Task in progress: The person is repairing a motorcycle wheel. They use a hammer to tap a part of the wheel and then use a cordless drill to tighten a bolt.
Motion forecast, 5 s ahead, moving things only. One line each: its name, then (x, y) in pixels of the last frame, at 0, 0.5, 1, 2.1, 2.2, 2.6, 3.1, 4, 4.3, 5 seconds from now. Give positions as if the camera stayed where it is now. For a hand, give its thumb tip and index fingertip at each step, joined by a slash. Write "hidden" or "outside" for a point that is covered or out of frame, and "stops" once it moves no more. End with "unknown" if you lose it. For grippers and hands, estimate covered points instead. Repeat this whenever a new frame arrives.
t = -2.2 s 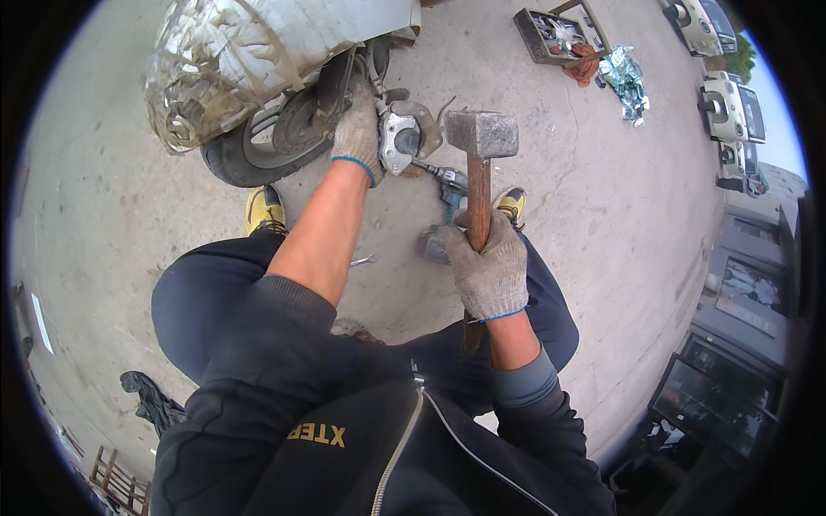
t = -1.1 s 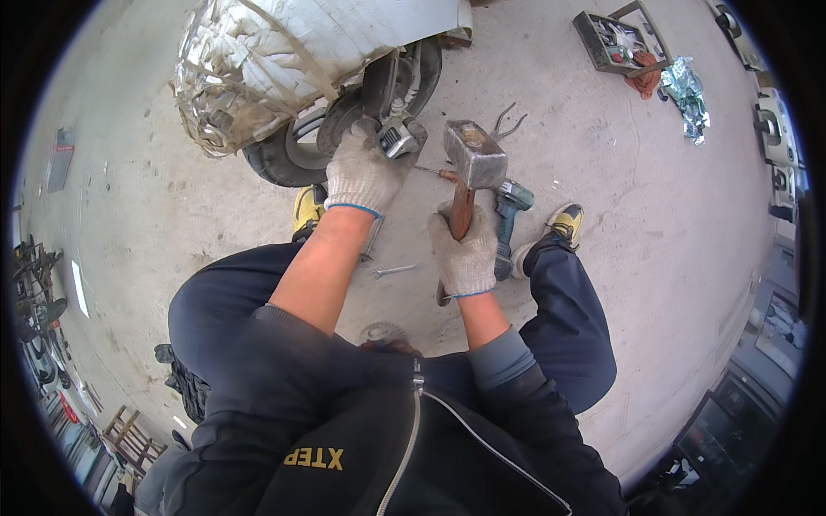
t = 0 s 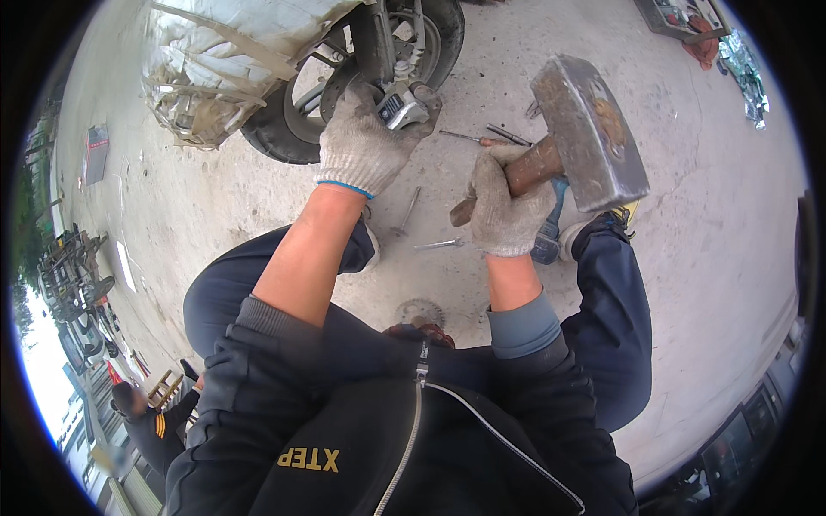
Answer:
wooden-handled sledge hammer: (555, 155) (489, 148) (404, 182) (452, 185) (450, 209) (478, 165) (518, 154) (470, 166) (455, 207) (455, 207)
silver brake caliper: (404, 108) (397, 108) (395, 103) (399, 92) (401, 91) (396, 93) (393, 94) (418, 109) (424, 110) (448, 46)
left hand: (429, 127)/(373, 97) (424, 127)/(368, 95) (408, 111)/(360, 90) (403, 103)/(374, 77) (397, 106)/(409, 79) (406, 95)/(357, 83) (401, 98)/(360, 93) (377, 84)/(419, 82) (396, 86)/(431, 86) (324, 100)/(339, 103)
right hand: (486, 163)/(481, 163) (459, 177)/(467, 178) (400, 208)/(406, 210) (420, 208)/(420, 204) (407, 197)/(406, 194) (436, 190)/(435, 192) (455, 171)/(452, 170) (499, 129)/(494, 130) (427, 81)/(410, 89) (423, 60)/(460, 40)

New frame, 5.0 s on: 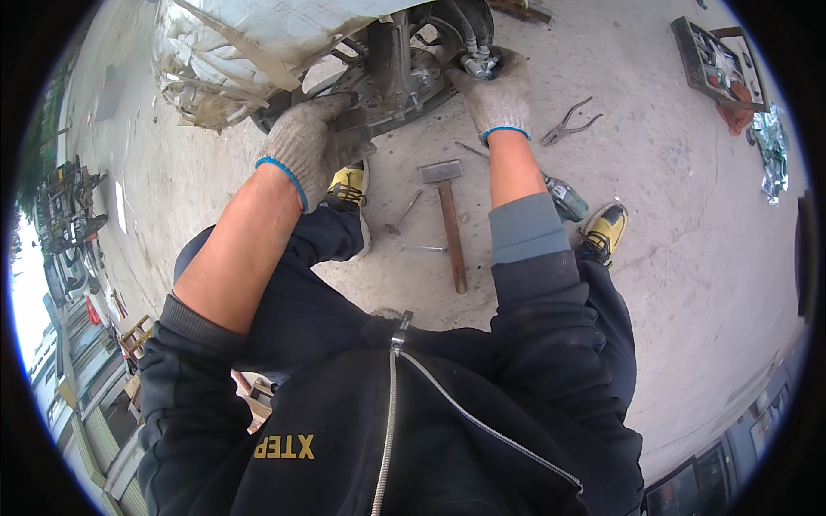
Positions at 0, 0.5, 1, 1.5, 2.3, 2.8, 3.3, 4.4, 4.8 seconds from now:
left hand: (340, 97)/(356, 101) (335, 120)/(349, 122) (367, 119)/(377, 123) (388, 115)/(395, 124) (420, 112)/(424, 131) (418, 109)/(430, 123) (418, 120)/(440, 127) (431, 99)/(448, 103) (429, 106)/(443, 102)
right hand: (449, 71)/(491, 57) (439, 70)/(481, 63) (444, 70)/(482, 66) (447, 71)/(482, 65) (447, 72)/(476, 65) (442, 69)/(469, 66) (444, 72)/(473, 66) (468, 72)/(495, 60) (451, 79)/(477, 72)

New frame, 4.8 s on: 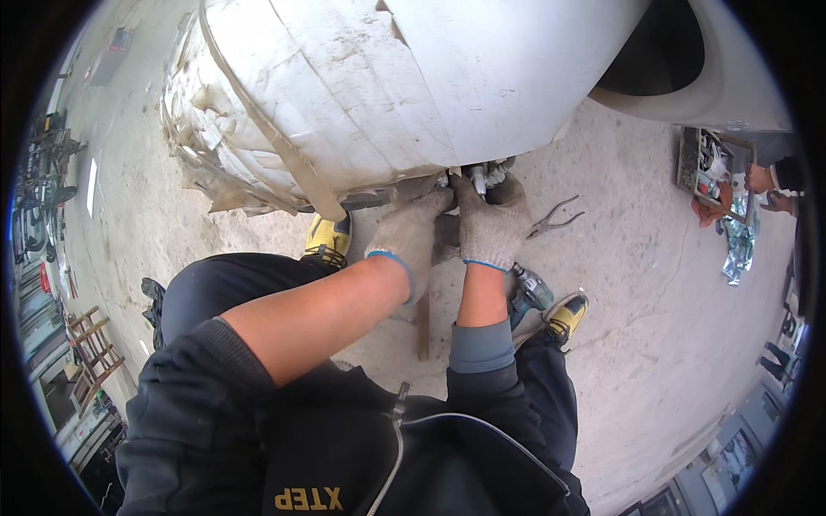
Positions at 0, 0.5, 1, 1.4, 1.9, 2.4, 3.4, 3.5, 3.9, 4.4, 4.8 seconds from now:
silver brake caliper: (483, 175) (485, 176) (486, 180) (477, 178) (482, 174) (518, 174) (475, 244) (477, 255) (471, 261) (483, 253) (488, 245)
orange-handled screwdriver: (470, 249) (470, 249) (470, 249) (470, 249) (470, 249) (470, 249) (470, 249) (470, 249) (485, 312) (496, 373) (492, 329)
left hand: (433, 198)/(446, 194) (438, 205)/(451, 202) (451, 201)/(459, 200) (440, 199)/(444, 204) (441, 204)/(444, 207) (446, 244)/(447, 234) (466, 225)/(482, 228) (466, 227)/(481, 229) (455, 232)/(486, 224) (471, 202)/(501, 221) (471, 196)/(502, 212)
right hand: (461, 177)/(486, 171) (465, 175)/(487, 168) (461, 173)/(486, 164) (455, 172)/(486, 160) (462, 174)/(484, 163) (512, 181)/(533, 165) (525, 209)/(510, 198) (507, 221)/(506, 216) (482, 261)/(489, 247) (502, 400)/(514, 369) (489, 369)/(505, 335)

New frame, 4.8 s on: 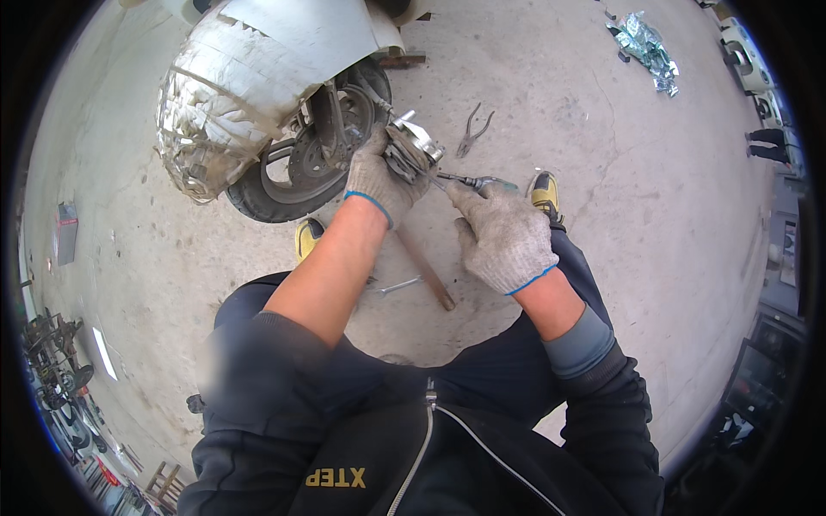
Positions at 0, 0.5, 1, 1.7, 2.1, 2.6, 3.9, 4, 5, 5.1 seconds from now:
silver brake caliper: (412, 150) (408, 149) (403, 151) (398, 156) (400, 154) (391, 156) (387, 109) (384, 113) (389, 123) (388, 123)
orange-handled screwdriver: (450, 195) (445, 189) (429, 200) (418, 209) (447, 215) hidden hidden hidden hidden hidden
left hand: (377, 126)/(404, 122) (375, 131)/(400, 123) (376, 133)/(397, 124) (369, 134)/(389, 125) (372, 134)/(391, 127) (366, 132)/(387, 131) (344, 183)/(350, 194) (345, 182)/(350, 194) (356, 182)/(357, 193) (357, 183)/(358, 193)
right hand: (470, 223)/(459, 187) (465, 220)/(454, 188) (439, 219)/(444, 216) (419, 230)/(432, 234) (456, 241)/(467, 232) (390, 115)/(391, 124) (377, 109)/(391, 105) (377, 110)/(389, 108) (373, 120)/(387, 119) (375, 120)/(385, 118)

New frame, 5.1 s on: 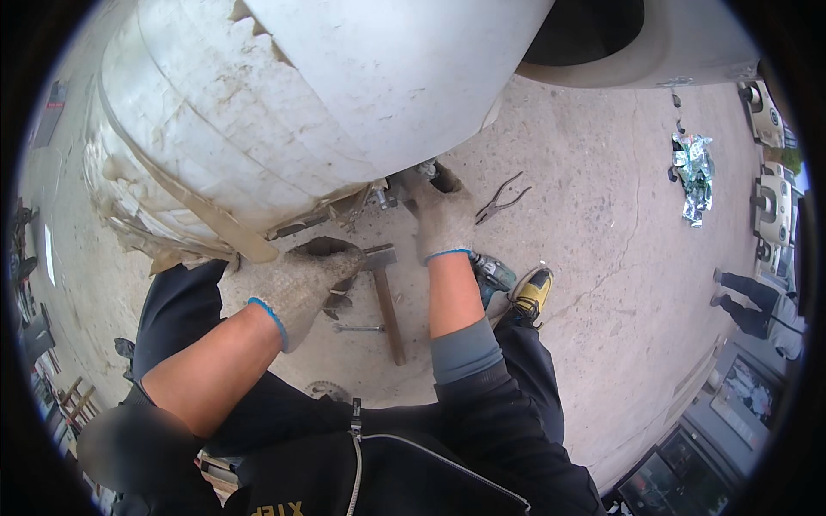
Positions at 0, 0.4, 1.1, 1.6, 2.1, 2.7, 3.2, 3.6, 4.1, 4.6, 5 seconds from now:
silver brake caliper: (421, 174) (420, 172) (423, 166) (419, 160) (418, 162) (408, 164) (409, 163) (400, 158) stops
left hand: (358, 259)/(353, 255) (357, 252)/(353, 251) (221, 263)/(222, 229) (225, 243)/(220, 214) (229, 241)/(224, 220) (241, 232)/(235, 217) (272, 244)/(271, 245) (376, 214)/(390, 218) (369, 190)/(380, 190) stops
right hand: (407, 168)/(418, 162) (411, 167)/(418, 163) (407, 167)/(417, 164) (405, 167)/(417, 164) (401, 163)/(421, 164) (390, 156)/(405, 168) (390, 156)/(404, 177) (383, 156)/(400, 172) (380, 163)/(394, 177) (376, 168)/(385, 167) (382, 164)/(394, 173)

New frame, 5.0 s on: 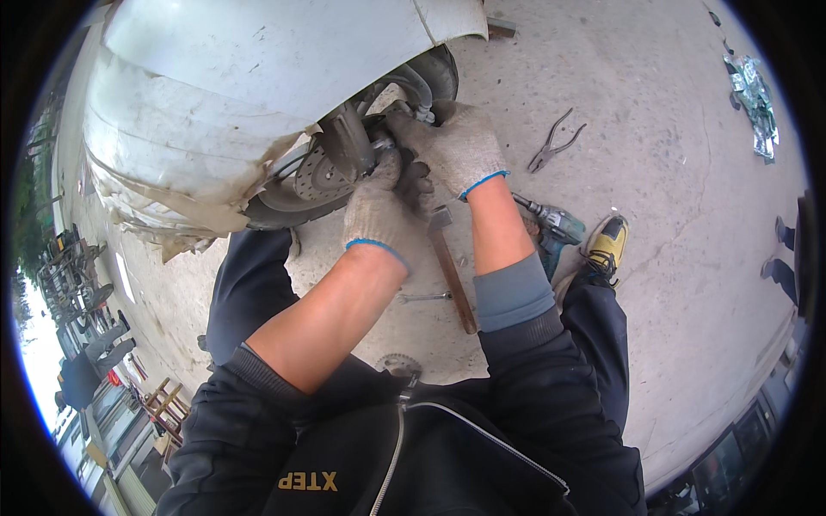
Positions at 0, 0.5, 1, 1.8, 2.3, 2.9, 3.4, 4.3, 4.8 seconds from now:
left hand: (389, 146)/(398, 148) (396, 149)/(402, 144) (469, 105)/(498, 86) unknown
right hand: (391, 121)/(416, 130) (387, 127)/(416, 123) (395, 121)/(417, 101) (392, 149)/(403, 149) (390, 142)/(399, 140) (384, 143)/(396, 141) (385, 144)/(392, 143) (392, 140)/(400, 142) (392, 140)/(404, 137)

